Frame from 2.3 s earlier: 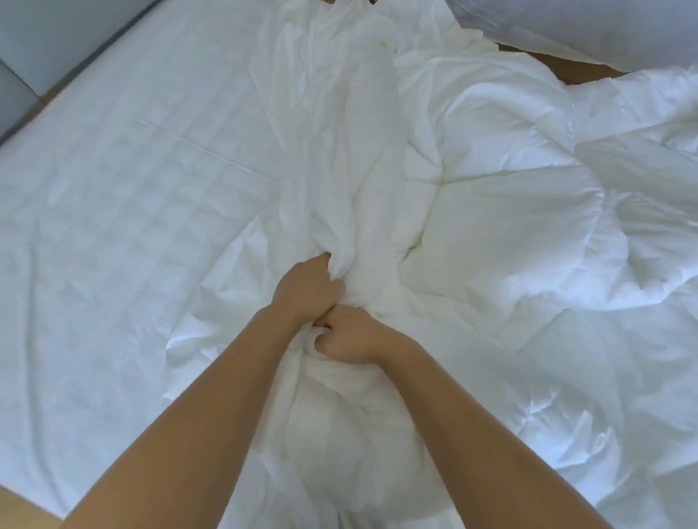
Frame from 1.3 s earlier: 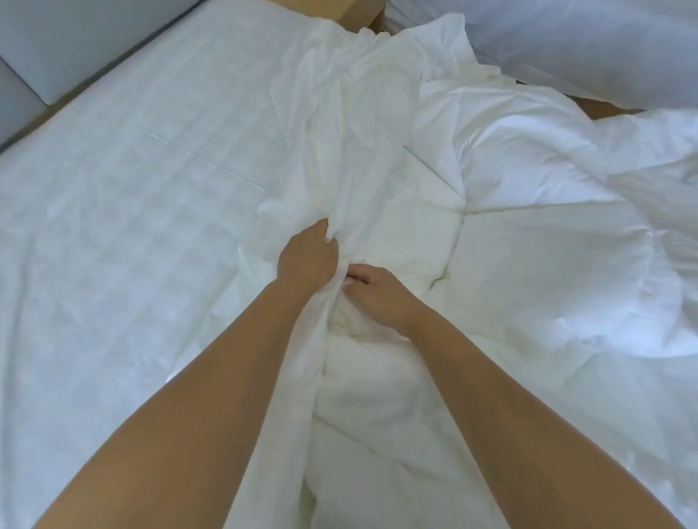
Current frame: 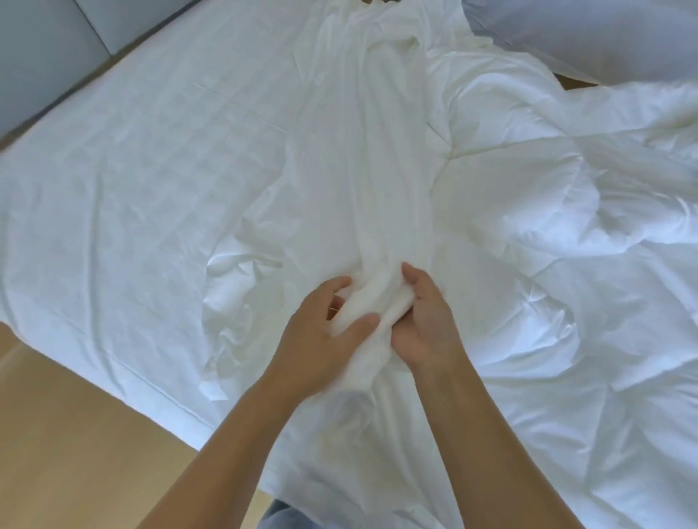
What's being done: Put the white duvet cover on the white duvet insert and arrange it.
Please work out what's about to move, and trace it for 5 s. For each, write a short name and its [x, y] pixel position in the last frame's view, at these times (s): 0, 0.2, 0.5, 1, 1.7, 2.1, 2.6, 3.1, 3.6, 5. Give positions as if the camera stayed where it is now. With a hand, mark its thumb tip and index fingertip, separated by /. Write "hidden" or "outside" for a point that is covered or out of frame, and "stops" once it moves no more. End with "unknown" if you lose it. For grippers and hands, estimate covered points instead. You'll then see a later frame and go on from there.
white duvet cover: [349, 251] [359, 265] [407, 288] [424, 294] [447, 299] [535, 317] [474, 289] [432, 286] [382, 257] [355, 254]
left hand: [372, 308]/[353, 271] [364, 292]/[351, 282] [398, 294]/[348, 275] [384, 302]/[388, 303] [511, 319]/[482, 291] [595, 277]/[604, 272] [594, 335]/[576, 318] [304, 336]/[311, 308] [293, 345]/[309, 335] [272, 369]/[245, 353]
right hand: [393, 260]/[371, 259] [385, 304]/[357, 305] [508, 328]/[500, 320] [531, 341]/[532, 345] [560, 344]/[533, 340] [639, 369]/[629, 374] [601, 387]/[598, 377] [355, 382]/[365, 334] [341, 359]/[374, 351] [271, 414]/[292, 360]

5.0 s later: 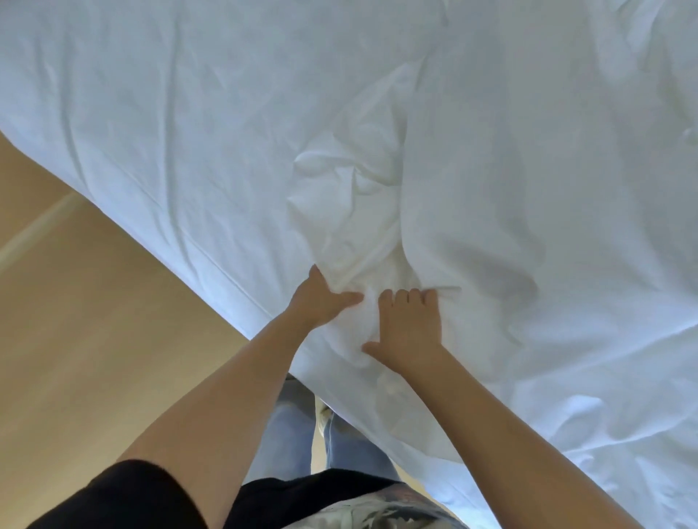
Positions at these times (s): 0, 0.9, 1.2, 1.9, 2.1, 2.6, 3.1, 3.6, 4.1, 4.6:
white duvet cover: [496, 185] [494, 183] [497, 192] [507, 202] [510, 209] [536, 234] [564, 215] [565, 215] [576, 209] [570, 216]
left hand: [367, 289]/[330, 266] [411, 249]/[392, 243] [420, 263]/[414, 259] [420, 281]/[388, 234] [465, 348]/[445, 294] [462, 260]/[468, 268] [447, 274]/[459, 280] [473, 290]/[476, 292] [508, 274]/[469, 252] [455, 287]/[447, 284]
right hand: [363, 332]/[388, 284] [440, 235]/[479, 207] [431, 269]/[468, 226] [442, 321]/[478, 272] [483, 346]/[505, 306] [617, 272]/[607, 287] outside outside [557, 296]/[556, 296] [443, 346]/[462, 280]

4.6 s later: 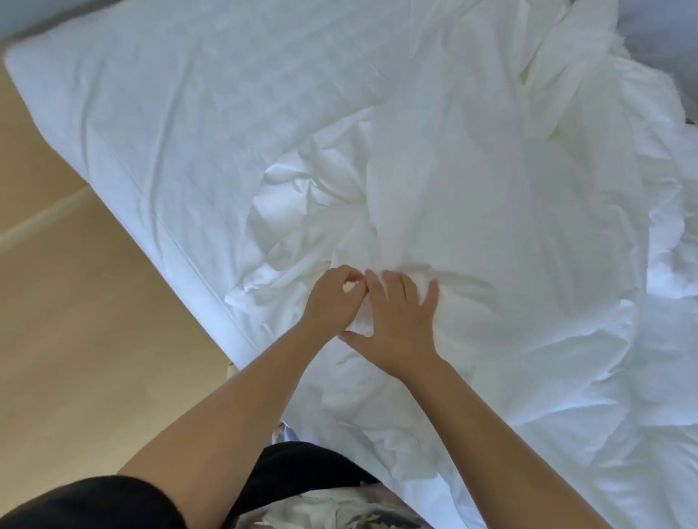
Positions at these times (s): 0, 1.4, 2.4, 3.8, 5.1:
white duvet cover: [458, 224] [405, 237] [415, 235] [442, 232] [453, 190]
left hand: [363, 277]/[361, 278] [305, 298]/[290, 313] [308, 293]/[297, 280] [476, 310]/[446, 275] [422, 286]/[406, 261]
right hand: [342, 326]/[370, 272] [342, 311]/[346, 301] [366, 329]/[372, 333] [525, 322]/[567, 317] [394, 298]/[400, 285]

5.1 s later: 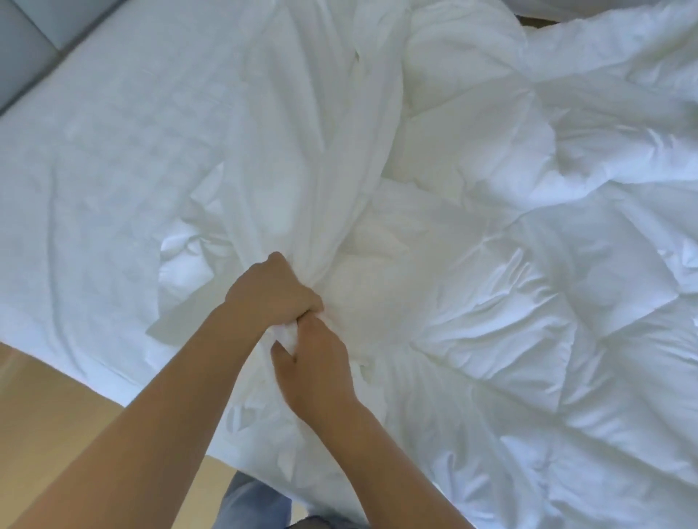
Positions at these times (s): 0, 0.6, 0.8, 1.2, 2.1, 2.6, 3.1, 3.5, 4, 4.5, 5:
white duvet cover: [294, 202] [261, 226] [257, 230] [258, 244] [266, 237] [256, 235] [255, 234] [250, 246] [259, 247] [241, 251] [218, 259]
white quilted duvet insert: [540, 262] [540, 262] [540, 262] [482, 260] [465, 255] [416, 271] stops
left hand: [315, 304]/[289, 287] [252, 330]/[245, 322] [250, 318]/[246, 316] [239, 320]/[246, 314] [254, 323]/[248, 322] [289, 314]/[262, 329] [288, 301]/[269, 300] [255, 336]/[258, 335] [249, 342]/[238, 334] [228, 338]/[193, 319] [226, 354]/[232, 335]
right hand: [276, 335]/[286, 316] [233, 382]/[240, 356] [247, 375]/[259, 349] [340, 258]/[363, 238] [280, 331]/[284, 318] [215, 353]/[228, 331] [229, 357]/[227, 349] [249, 354]/[261, 348] [218, 332]/[231, 333] [214, 351]/[206, 352] [192, 353]/[199, 351]

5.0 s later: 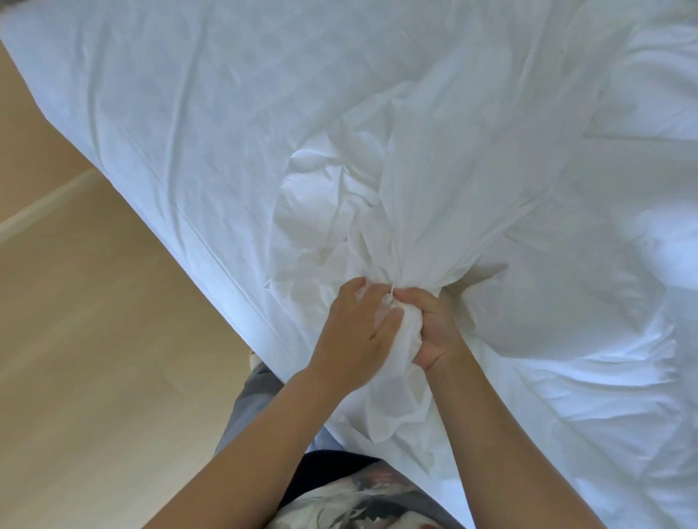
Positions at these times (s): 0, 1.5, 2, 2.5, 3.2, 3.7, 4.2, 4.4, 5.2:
white duvet cover: [431, 213] [413, 206] [426, 209] [416, 194] [397, 188] [397, 190] [392, 180] [391, 184] [381, 195]
left hand: [394, 304]/[392, 286] [396, 212]/[367, 217] [371, 253]/[367, 263] [383, 286]/[381, 295] [370, 259]/[349, 277] [353, 271]/[337, 283] [346, 274]/[336, 250] [349, 284]/[347, 229] [349, 262]/[357, 254]
right hand: [389, 295]/[366, 289] [381, 294]/[411, 316] [419, 288]/[388, 282] [403, 278]/[388, 279] [356, 253]/[347, 266] [355, 263]/[341, 265] [352, 275]/[339, 275] [339, 265]/[332, 267] [346, 295]/[348, 281]

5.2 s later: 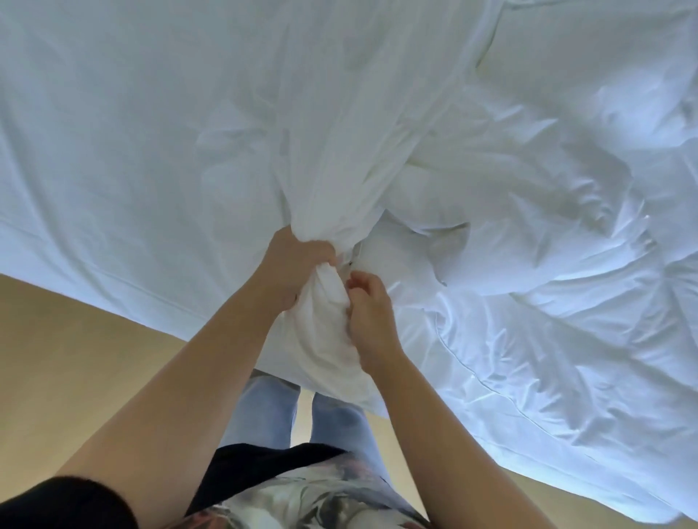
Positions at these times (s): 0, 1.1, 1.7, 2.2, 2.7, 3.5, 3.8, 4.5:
white duvet cover: [338, 169] [319, 154] [318, 159] [323, 170] [353, 166] [577, 201] [563, 225] [647, 278]
left hand: [336, 264]/[338, 248] [295, 253]/[307, 234] [277, 211]/[327, 239] [308, 269]/[321, 264] [279, 234]/[296, 236] [419, 211]/[393, 219] [506, 280]/[511, 306] [571, 295]/[511, 303]
right hand: [342, 295]/[336, 277] [322, 260]/[321, 259] [278, 271]/[282, 251] [314, 271]/[314, 254] [373, 274]/[362, 240] [655, 256]/[649, 246] [573, 294]/[590, 272] [671, 280]/outside

